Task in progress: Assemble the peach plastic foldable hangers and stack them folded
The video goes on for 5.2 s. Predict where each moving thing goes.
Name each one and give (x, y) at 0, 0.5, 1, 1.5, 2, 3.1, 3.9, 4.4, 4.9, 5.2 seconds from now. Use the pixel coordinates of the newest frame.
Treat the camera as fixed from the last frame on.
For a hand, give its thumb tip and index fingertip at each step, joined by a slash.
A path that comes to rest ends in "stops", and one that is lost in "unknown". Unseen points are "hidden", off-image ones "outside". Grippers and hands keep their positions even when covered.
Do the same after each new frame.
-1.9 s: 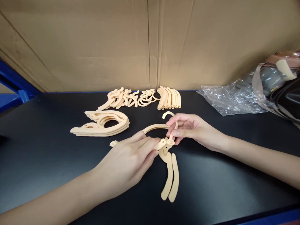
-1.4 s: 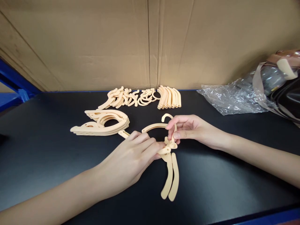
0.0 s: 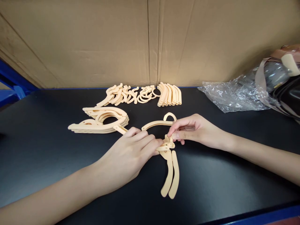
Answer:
peach plastic hanger hook: (174, 120) (175, 120) (176, 120) (177, 120) (173, 118) (143, 111) (152, 115) (154, 117) (155, 117) (156, 114)
peach curved hanger arm: (140, 141) (138, 142) (135, 143) (134, 144) (131, 153) (123, 158) (126, 163) (126, 167) (130, 165) (134, 160)
peach curved hanger arm: (158, 123) (158, 123) (158, 123) (158, 123) (158, 123) (164, 131) (169, 135) (172, 140) stops
left hand: (153, 147)/(161, 146) (149, 147)/(166, 138) (149, 147)/(162, 137) (147, 146)/(161, 135) (150, 150)/(163, 142) (146, 123)/(151, 124) (153, 128)/(159, 127) (158, 138)/(160, 138) (159, 140)/(164, 137) (159, 139)/(164, 131)
right hand: (172, 139)/(167, 139) (170, 136)/(168, 137) (170, 136)/(167, 137) (168, 137)/(166, 139) (168, 140)/(160, 135) (171, 132)/(171, 132) (168, 140)/(174, 136) (168, 146)/(180, 139) (167, 149)/(186, 143) (166, 147)/(187, 143)

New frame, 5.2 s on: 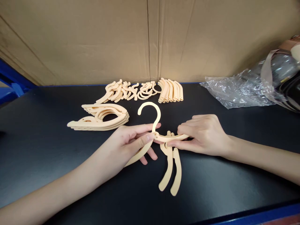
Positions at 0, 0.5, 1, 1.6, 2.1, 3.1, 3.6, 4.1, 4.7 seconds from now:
peach plastic hanger hook: (157, 111) (157, 110) (157, 111) (163, 117) (163, 120) (180, 101) (168, 119) (170, 123) (170, 123)
peach curved hanger arm: (135, 158) (135, 157) (135, 157) (136, 159) (125, 153) (163, 128) (167, 132) (168, 132) (170, 133)
peach curved hanger arm: (175, 138) (176, 137) (176, 136) (177, 135) (168, 128) (184, 94) (168, 112) (168, 117) (167, 117)
left hand: (160, 136)/(165, 128) (160, 135)/(168, 139) (160, 136)/(167, 140) (159, 149)/(148, 159) (157, 150)/(152, 155) (144, 129)/(156, 121) (150, 131)/(152, 130) (150, 134)/(157, 128) (172, 175)/(173, 153)
right hand: (168, 144)/(188, 140) (167, 141)/(188, 141) (169, 141)/(187, 141) (167, 145)/(174, 126) (170, 137)/(173, 124) (187, 114)/(184, 112) (185, 120)/(178, 125) (185, 120)/(177, 125) (180, 124)/(174, 131)

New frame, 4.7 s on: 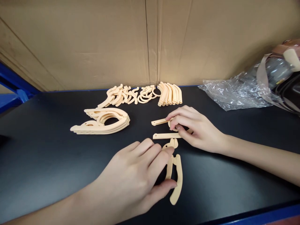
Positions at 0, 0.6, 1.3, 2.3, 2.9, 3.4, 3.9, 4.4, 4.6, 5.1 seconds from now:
peach curved hanger arm: (170, 136) (169, 135) (170, 136) (170, 135) (170, 137) (170, 140) (170, 140) (171, 140) stops
peach curved hanger arm: (166, 120) (167, 120) (168, 120) (167, 120) (168, 123) (167, 125) (166, 128) stops
peach notched hanger extension: (169, 169) (155, 151) (144, 137) (140, 138) (143, 140) (144, 145) (146, 144) (150, 146) (150, 147) (151, 149)
left hand: (173, 177)/(173, 155) (151, 150)/(163, 145) (138, 133)/(148, 132) (145, 136)/(140, 149) (146, 139)/(144, 149) (160, 144)/(142, 153) (159, 145)/(143, 149) (159, 145)/(144, 147) stops
right hand: (180, 127)/(174, 133) (180, 133)/(173, 140) (169, 148)/(171, 140) (169, 144)/(165, 137) (171, 144)/(169, 141) (170, 148)/(172, 142) (169, 146)/(173, 143) (169, 148)/(171, 144) (169, 149)/(174, 145) (169, 150)/(176, 145)

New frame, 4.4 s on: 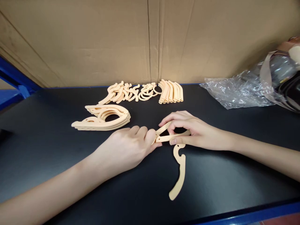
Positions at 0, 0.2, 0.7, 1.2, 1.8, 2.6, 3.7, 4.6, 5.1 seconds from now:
peach plastic hanger hook: hidden hidden hidden hidden hidden (174, 128) (168, 121) (159, 130) (157, 137)
peach curved hanger arm: (172, 137) (172, 138) (173, 139) (173, 140) (172, 139) (181, 152) (163, 152) (146, 139) (139, 136)
peach curved hanger arm: (167, 126) (168, 126) (168, 127) (168, 127) (167, 127) (173, 121) (171, 118) (165, 139) (159, 150)
peach notched hanger extension: (150, 143) (151, 144) (151, 146) (151, 146) (151, 147) (167, 134) (153, 147) (153, 127) (148, 128)
left hand: (159, 142)/(145, 143) (159, 141)/(146, 143) (159, 142)/(146, 143) (159, 142)/(146, 143) (158, 143)/(146, 145) (147, 147)/(166, 152) (152, 152)/(166, 151) (145, 128)/(157, 127) (145, 130)/(152, 129)
right hand: (169, 145)/(172, 141) (169, 146)/(175, 142) (169, 147)/(176, 142) (170, 147)/(177, 143) (170, 148)/(175, 142) (173, 123)/(167, 126) (172, 120)/(165, 120) (170, 133)/(159, 130) (170, 155)/(156, 153)

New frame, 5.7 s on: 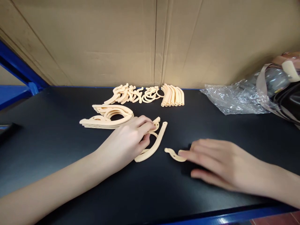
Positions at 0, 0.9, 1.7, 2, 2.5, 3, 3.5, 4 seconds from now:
peach plastic hanger hook: (155, 136) (153, 142) (150, 134) (149, 131) (149, 130) (150, 131) (151, 132) (152, 133)
peach curved hanger arm: (145, 131) (144, 133) (141, 131) (137, 128) (133, 126) stops
peach curved hanger arm: (156, 146) (155, 165) (158, 165) (159, 163) (161, 160) (161, 160) (161, 161) (162, 163)
peach notched hanger extension: (153, 128) (155, 130) (149, 132) (146, 125) (142, 121) (141, 120) (141, 120) (143, 120)
peach notched hanger extension: (187, 159) (193, 135) (191, 145) (194, 144) (192, 152) (190, 157) (190, 163) (191, 168)
left hand: (147, 131)/(156, 129) (139, 133)/(158, 133) (169, 165)/(165, 169) (170, 165)/(166, 165) (171, 161)/(166, 164) (174, 163)/(165, 164) (173, 166)/(163, 165) (174, 167)/(164, 168)
right hand: (193, 170)/(179, 155) (195, 147)/(183, 140) (191, 154)/(193, 152) (191, 150)/(190, 153) (191, 156)/(182, 161) (191, 161)/(180, 158) (191, 165)/(182, 158) (188, 172)/(181, 154)

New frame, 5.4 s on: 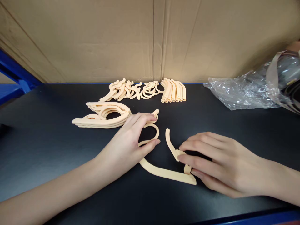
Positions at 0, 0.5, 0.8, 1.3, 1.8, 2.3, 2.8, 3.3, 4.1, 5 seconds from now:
peach plastic hanger hook: (157, 133) (161, 134) (168, 144) (181, 148) (184, 145) (180, 138) (176, 126) (176, 127) (130, 86) (108, 105)
peach curved hanger arm: (142, 129) (145, 130) (148, 136) (161, 152) (185, 140) (178, 133) (174, 120) (174, 122) (127, 80) (107, 101)
peach curved hanger arm: (166, 174) (169, 176) (176, 166) (187, 155) (176, 168) (173, 163) (170, 151) (170, 153) (125, 113) (104, 120)
peach notched hanger extension: (150, 121) (154, 120) (155, 131) (166, 139) (171, 140) (166, 138) (161, 128) (145, 116) (107, 90) (96, 105)
peach notched hanger extension: (177, 154) (174, 165) (185, 156) (182, 139) (166, 153) (165, 153) (160, 142) (161, 143) (111, 105) (92, 115)
left hand: (157, 138)/(158, 121) (156, 131)/(158, 125) (146, 131)/(162, 125) (154, 143)/(170, 129) (163, 161)/(175, 133) (163, 159)/(173, 128) (160, 145)/(168, 120) (160, 148)/(170, 123) (111, 109)/(115, 64) (97, 119)/(101, 96)
right hand: (193, 169)/(181, 162) (193, 186)/(178, 171) (199, 157)/(177, 155) (193, 135)/(185, 130) (189, 164)/(174, 136) (190, 140)/(185, 131) (194, 141)/(197, 146) (193, 143)/(197, 148) (196, 127)/(186, 132) (190, 133)/(184, 135)

